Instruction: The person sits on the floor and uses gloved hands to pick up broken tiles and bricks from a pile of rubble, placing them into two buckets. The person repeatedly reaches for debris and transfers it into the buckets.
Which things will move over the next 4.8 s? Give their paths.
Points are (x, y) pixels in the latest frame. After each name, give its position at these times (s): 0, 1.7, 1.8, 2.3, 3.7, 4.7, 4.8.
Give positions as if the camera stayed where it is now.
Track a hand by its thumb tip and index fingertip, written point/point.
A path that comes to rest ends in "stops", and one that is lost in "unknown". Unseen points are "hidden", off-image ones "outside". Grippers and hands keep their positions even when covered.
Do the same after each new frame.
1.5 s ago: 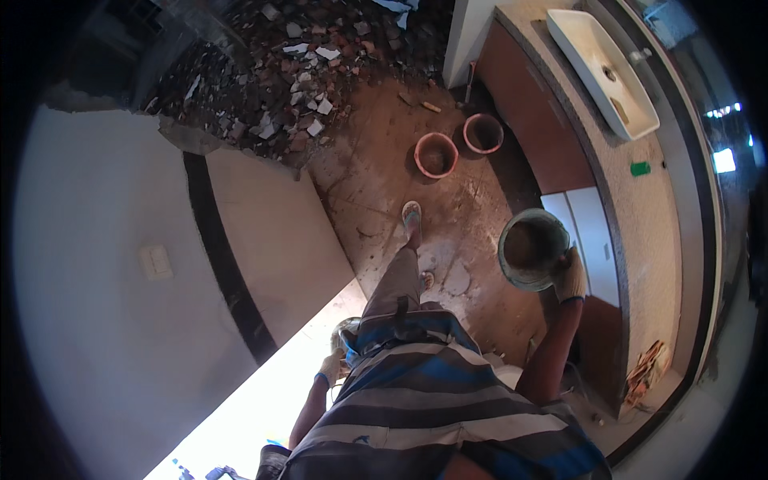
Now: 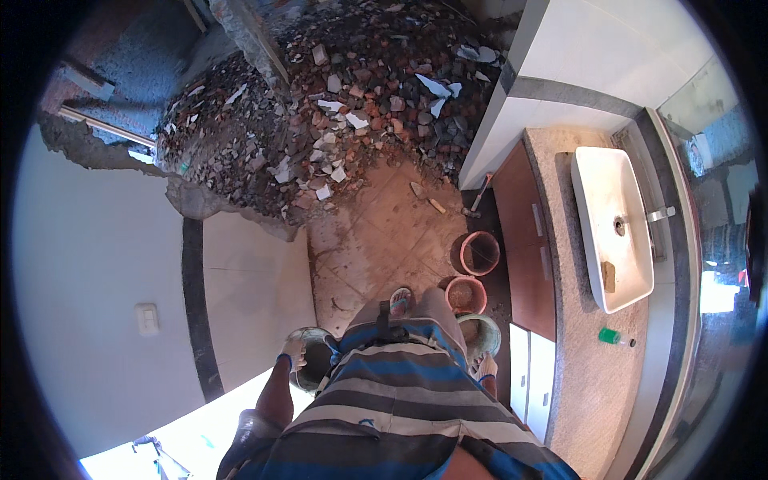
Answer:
green cement-stained bucket: (476, 337) (484, 244) (485, 237) (458, 206) (372, 203) stops
grey-green cement-stained bucket: (311, 358) (332, 316) (328, 304) (319, 289) (330, 258) (332, 248) (332, 248)
left hand: (302, 341)/(303, 349) (318, 333)/(329, 336) (316, 320)/(326, 323) (303, 309)/(306, 310) (321, 277)/(324, 282) (418, 256)/(428, 271) (416, 252)/(425, 267)
right hand: (486, 350)/(481, 353) (502, 237)/(503, 240) (500, 228)/(501, 229) (462, 204)/(466, 209) (377, 212)/(381, 211) (419, 210)/(424, 214) (421, 209)/(426, 213)

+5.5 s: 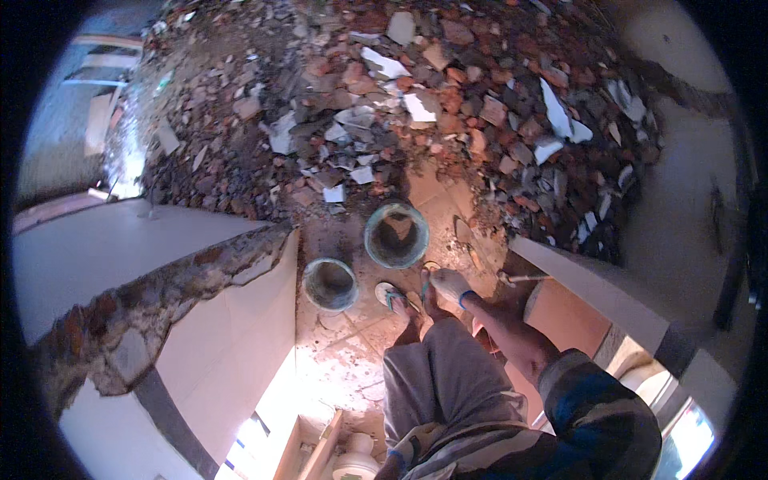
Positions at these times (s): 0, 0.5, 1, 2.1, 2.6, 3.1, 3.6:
green cement-stained bucket: (396, 235) (396, 235) (396, 235) (406, 214) stops
small pointed white tile shard: (547, 151) (547, 151) (547, 151) (547, 151) (547, 151) (547, 151) (549, 135)
left hand: (444, 426)/(446, 429) (431, 423)/(434, 426) (403, 321)/(400, 317) (372, 217)/(363, 215) stops
right hand: (430, 283)/(433, 278) (401, 327)/(401, 320) (413, 276)/(416, 276) (389, 197)/(391, 190) (424, 163)/(425, 158) (516, 171)/(529, 168) (532, 133)/(543, 138)

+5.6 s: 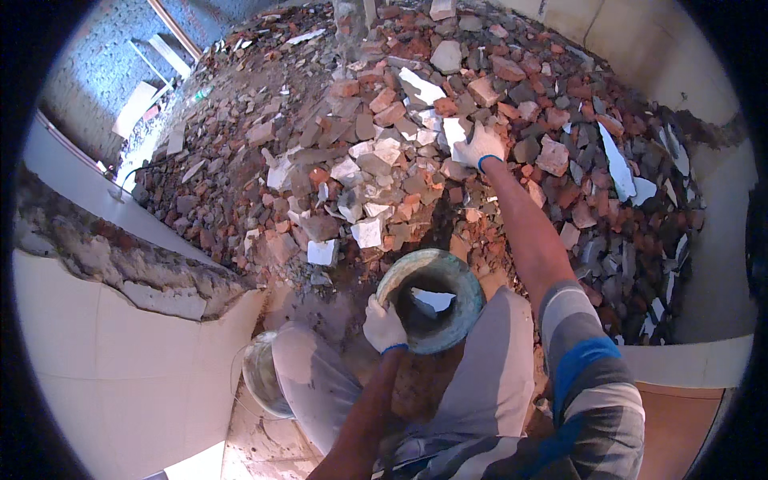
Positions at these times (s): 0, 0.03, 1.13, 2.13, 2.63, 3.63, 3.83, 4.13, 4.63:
broad white tile piece: (456, 134) (456, 135) (441, 310) stops
orange brick chunk: (535, 193) (535, 193) (535, 193) (527, 204) (434, 309) stops
flat brown brick slab: hidden hidden hidden hidden (523, 221) (523, 221) (520, 215) (517, 214) (505, 214)
left hand: (389, 303)/(373, 297) (388, 303)/(373, 297) (387, 291)/(378, 289) (389, 290)/(376, 283) (385, 285)/(372, 277) (392, 306)/(367, 287) (394, 304)/(369, 285) stops
right hand: (456, 145)/(481, 121) (455, 145)/(480, 121) (476, 246)/(491, 230) (527, 206)/(534, 201) (548, 247)/(569, 241) (484, 244)/(500, 227) (506, 230)/(527, 204) (508, 232)/(532, 204) (502, 224)/(527, 214)

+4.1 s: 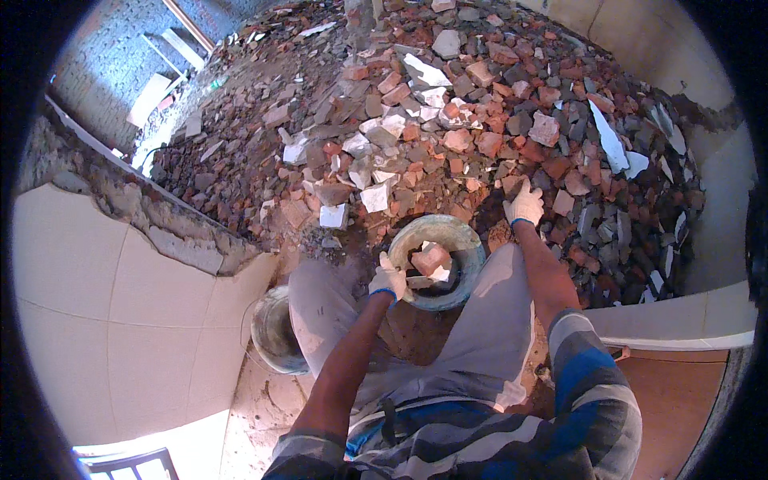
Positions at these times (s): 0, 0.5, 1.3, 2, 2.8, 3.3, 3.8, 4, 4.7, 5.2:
flat brown brick slab: (515, 187) (503, 187) (430, 246) stops
rounded brick and mortar lump: (576, 182) (576, 182) (576, 182) (575, 181) (458, 264) (426, 279) stops
squarish pink brick chunk: (544, 130) (544, 130) (544, 130) (544, 130) (544, 130) (544, 130) (546, 128) (544, 128) (468, 235) (459, 249)
right hand: (507, 204)/(529, 178) (499, 194)/(524, 188) (533, 202)/(547, 193) (565, 184)/(579, 178) (460, 255)/(456, 250) (519, 153)/(530, 152) (539, 137)/(549, 148) (548, 132)/(547, 147) (483, 229)/(499, 235) (523, 205)/(516, 212)

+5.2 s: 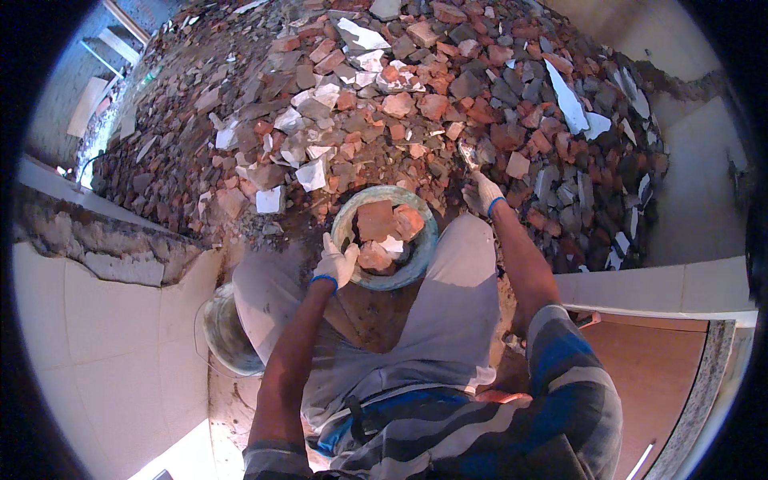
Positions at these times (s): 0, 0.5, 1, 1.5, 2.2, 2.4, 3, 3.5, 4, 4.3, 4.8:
green cement-stained bucket: (384, 238) (382, 237) (382, 239) (382, 238) (382, 237) (384, 236) (385, 235) (386, 236) (371, 234) (361, 235) (350, 243)
large white-faced masonry chunk: (472, 156) (472, 154) (472, 154) (474, 153) (470, 157) (470, 155) (468, 167) (448, 189) (463, 193) stops
hammer: (583, 320) (583, 320) (583, 320) (583, 320) (583, 320) (583, 320) (583, 320) (583, 320) (583, 320) (583, 320) (534, 349)
left hand: (356, 247)/(322, 234) (354, 248)/(319, 234) (353, 248)/(318, 237) (352, 249)/(318, 235) (354, 248)/(319, 234) (356, 247)/(320, 234) (357, 243)/(323, 232) (357, 243)/(324, 231) (344, 252)/(329, 237) (323, 242)/(313, 236) (311, 242)/(298, 233)
right hand: (474, 169)/(466, 176) (470, 161)/(465, 166) (470, 164)/(465, 167) (471, 159)/(467, 167) (474, 165)/(471, 177) (484, 160)/(475, 167) (481, 162)/(479, 173) (469, 186)/(482, 186) (474, 247)/(478, 241) (497, 330)/(503, 319) (531, 356)/(535, 354)

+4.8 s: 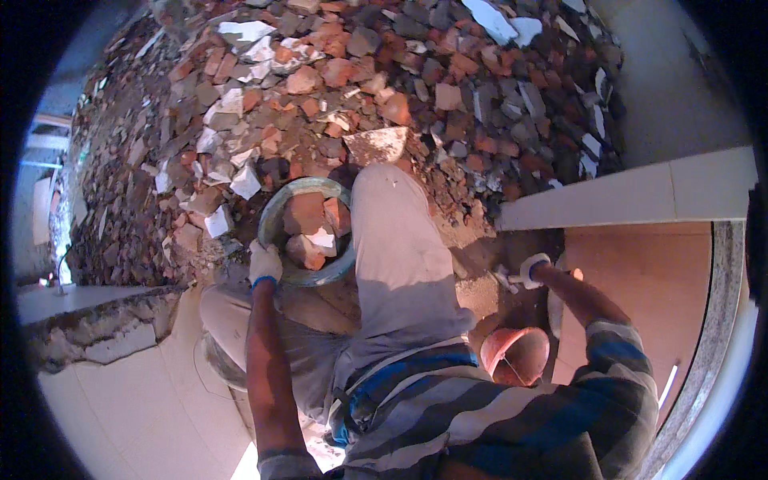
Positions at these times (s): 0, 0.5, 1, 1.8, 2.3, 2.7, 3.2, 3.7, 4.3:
green cement-stained bucket: (307, 232) (298, 232) (294, 231) (295, 232) (291, 231) (290, 232) (299, 233) (321, 225) (328, 224)
large white-faced masonry chunk: (377, 145) (377, 145) (377, 145) (377, 145) (377, 145) (377, 145) (391, 149) (394, 139) (299, 199)
hammer: (528, 278) (459, 133) (394, 167) (485, 238) (521, 250) (530, 273) (390, 386) stops
left hand: (270, 246)/(256, 241) (270, 244)/(256, 239) (271, 243)/(256, 237) (271, 245)/(256, 240) (269, 247)/(255, 240) (268, 248)/(254, 241) (271, 244)/(256, 237) (280, 239)/(266, 236) (278, 224)/(272, 224)
right hand: (529, 285)/(534, 281) (469, 174)/(479, 164) (397, 178)/(410, 178) (494, 244)/(496, 236) (514, 262)/(516, 261) (529, 284)/(533, 279) (396, 155)/(411, 168) (394, 137)/(416, 136) (295, 178)/(310, 185)

